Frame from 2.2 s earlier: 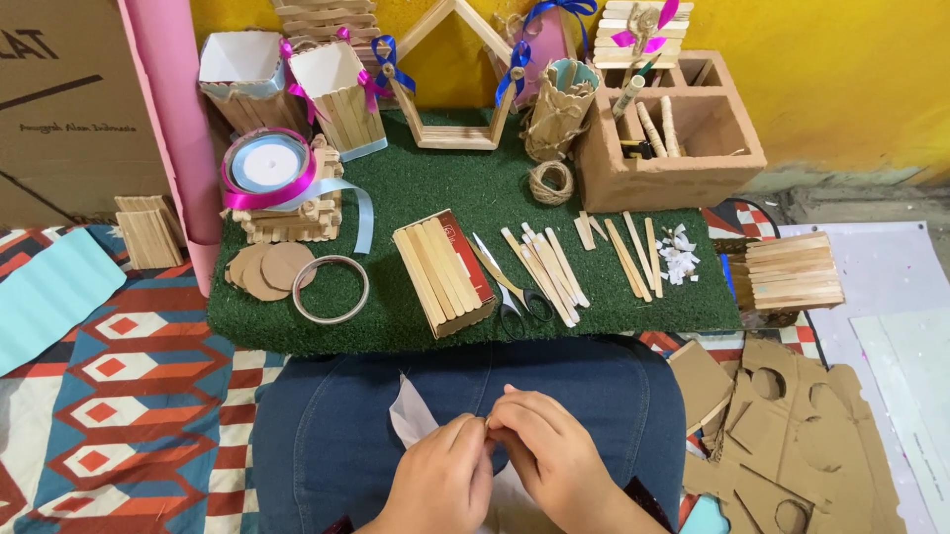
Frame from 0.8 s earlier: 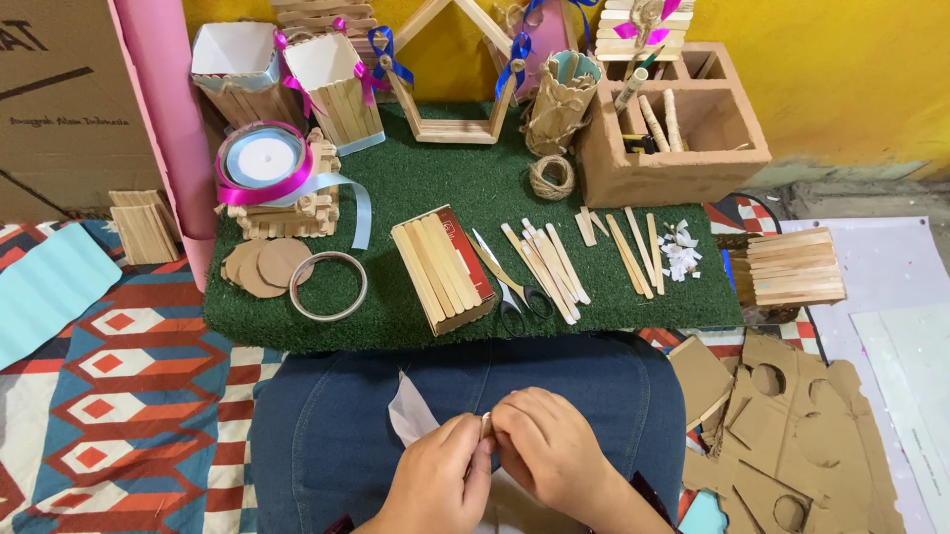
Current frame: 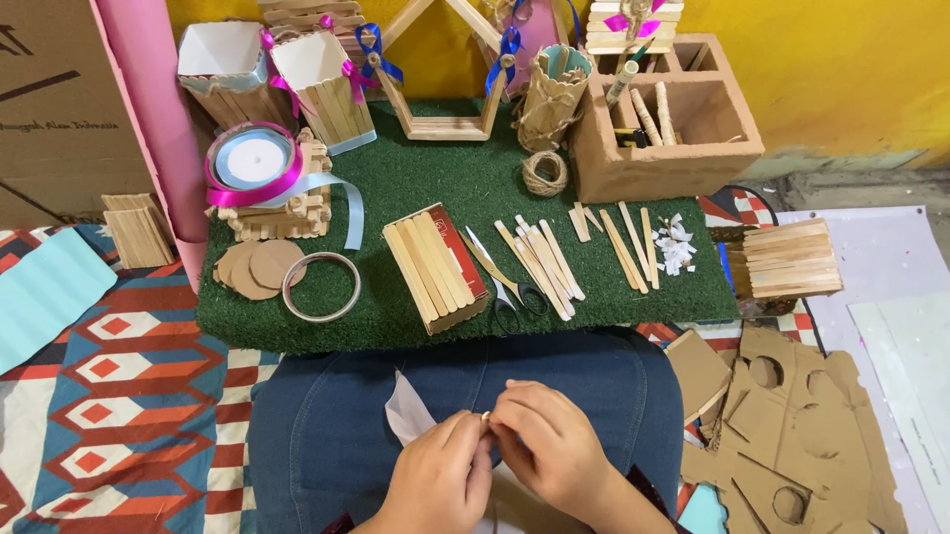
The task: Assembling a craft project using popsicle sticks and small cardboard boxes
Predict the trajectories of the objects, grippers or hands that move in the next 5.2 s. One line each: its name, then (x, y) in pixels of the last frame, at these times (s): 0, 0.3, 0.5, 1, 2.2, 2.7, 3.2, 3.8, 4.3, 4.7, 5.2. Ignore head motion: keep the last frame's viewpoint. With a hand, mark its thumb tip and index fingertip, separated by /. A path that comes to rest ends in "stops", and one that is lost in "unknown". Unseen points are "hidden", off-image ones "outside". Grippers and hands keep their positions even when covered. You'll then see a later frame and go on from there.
wooden popsicle stick: (485, 421) (486, 419) (488, 418) (490, 421) (461, 409) (462, 409) (459, 409) (461, 409) (457, 409) (476, 414) (462, 418)
left hand: (480, 449)/(490, 432) (483, 440)/(488, 429) (482, 448)/(490, 423) (484, 467)/(500, 430) (472, 443)/(480, 417) (474, 443)/(481, 412) (474, 441)/(480, 413) (477, 445)/(482, 413) (474, 444)/(480, 414) (474, 437)/(486, 410) (459, 420)/(463, 409)
right hand: (494, 429)/(494, 417) (497, 425)/(497, 413) (493, 422)/(498, 413) (483, 425)/(495, 411) (501, 464)/(498, 455) (503, 462)/(497, 452) (500, 473)/(498, 459) (500, 466)/(499, 454) (496, 474)/(493, 461) (499, 455)/(496, 444) (708, 261)/(696, 260)

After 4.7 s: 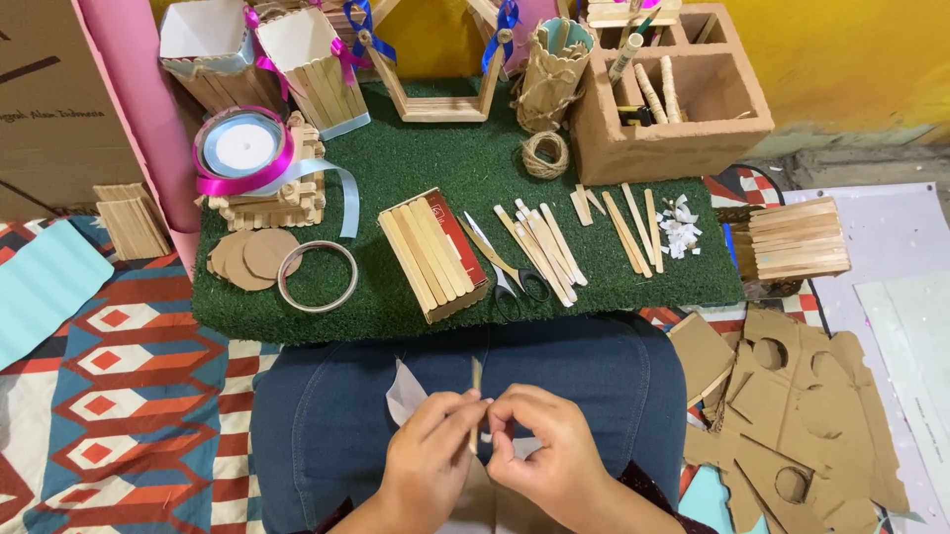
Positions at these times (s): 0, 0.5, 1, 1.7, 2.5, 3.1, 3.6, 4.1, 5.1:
wooden popsicle stick: (475, 406) (461, 409) (459, 401) (446, 381) (452, 375) (461, 367) (462, 366) (458, 370) (462, 363)
left hand: (473, 429)/(485, 402) (458, 411)/(462, 400) (456, 403)/(458, 394) (470, 398)/(469, 364) (481, 407)/(480, 409) stops
right hand: (498, 449)/(495, 438) (713, 247)/(701, 246) (696, 245)/(696, 237) (515, 407)/(511, 398) (502, 433)/(495, 411) (506, 439)/(488, 414) (499, 436)/(486, 407) (504, 439)/(493, 417) (497, 444)/(484, 409)

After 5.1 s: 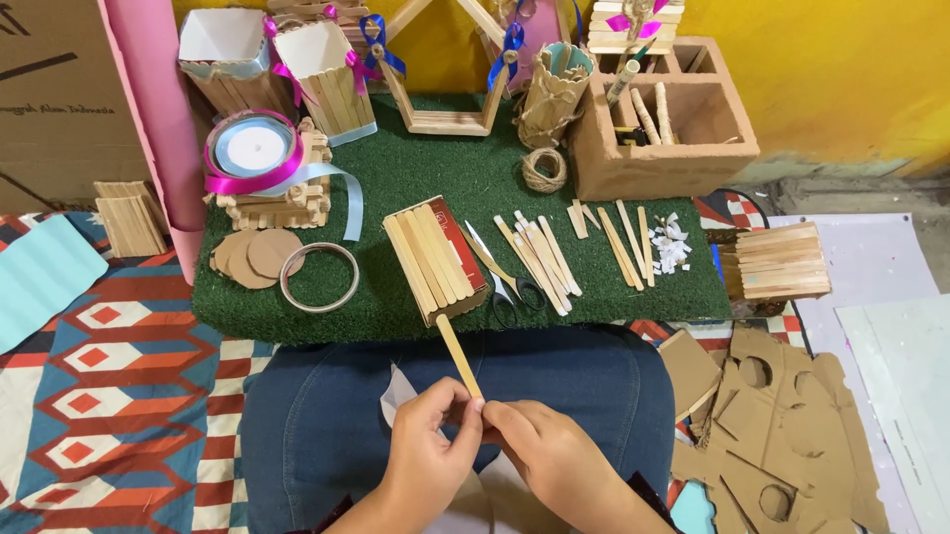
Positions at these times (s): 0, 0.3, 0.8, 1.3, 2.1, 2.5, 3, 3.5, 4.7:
wooden popsicle stick: (462, 365) (458, 365) (461, 365) (432, 400) (451, 438) (448, 430) (435, 417) (425, 388) (487, 332)
left hand: (479, 409)/(479, 416) (477, 412)/(477, 418) (478, 413)/(478, 419) (481, 405)/(484, 396) (485, 416)/(480, 411) (484, 414)/(481, 405) (477, 406)/(476, 394) (464, 392)/(472, 384) (450, 320)/(454, 319)
right hand: (494, 446)/(482, 410) (489, 452)/(481, 424) (492, 455)/(484, 426) (505, 413)/(504, 398) (501, 424)/(498, 398) (495, 426)/(496, 391) (499, 411)/(499, 387) (535, 365)/(532, 361) (500, 335)/(492, 317)

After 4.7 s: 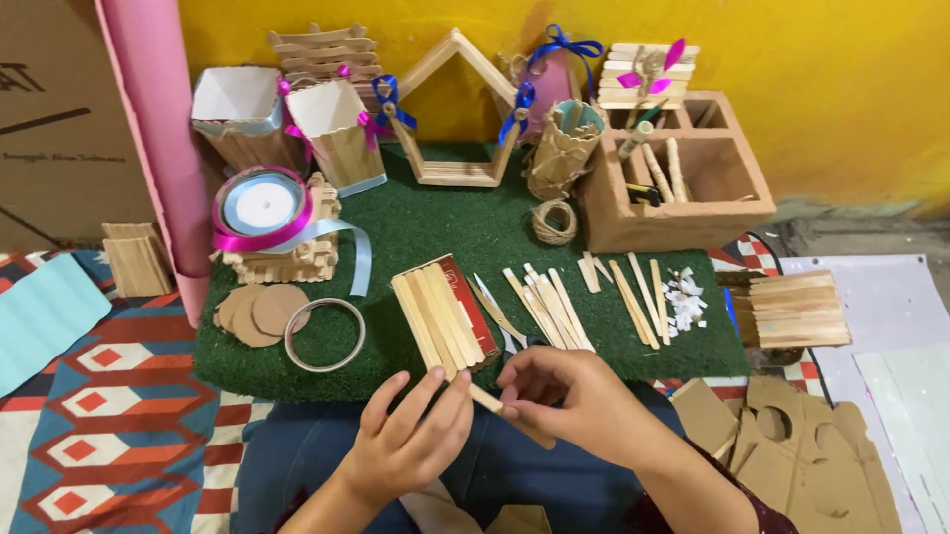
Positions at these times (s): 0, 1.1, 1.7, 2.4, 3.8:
wooden popsicle stick: (500, 409) (468, 312) (466, 315) (464, 317) (460, 322)
left hand: (461, 395)/(466, 397) (463, 384)/(430, 270) (463, 387)/(446, 287) (461, 389)/(456, 306) (461, 391)/(464, 311)
right hand: (514, 412)/(505, 391) (473, 324)/(470, 301) (467, 326)/(466, 315) (474, 329)/(472, 319) (487, 364)/(473, 340)

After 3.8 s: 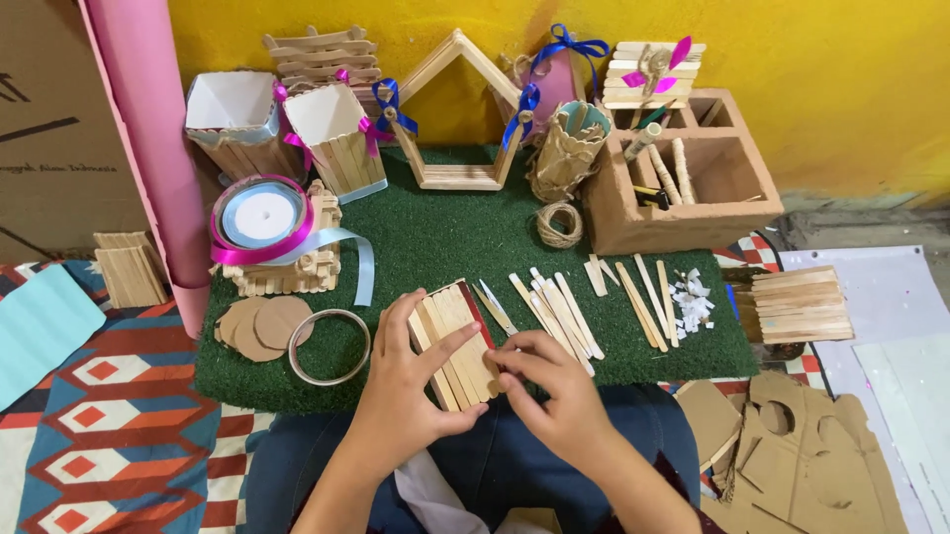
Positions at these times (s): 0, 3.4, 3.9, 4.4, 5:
wooden popsicle stick: hidden (474, 333) (478, 331) (511, 367) (501, 502)
right hand: (505, 382)/(490, 358) (472, 358)/(478, 341) (474, 357)/(481, 338) (519, 396)/(516, 381) outside/(543, 519)

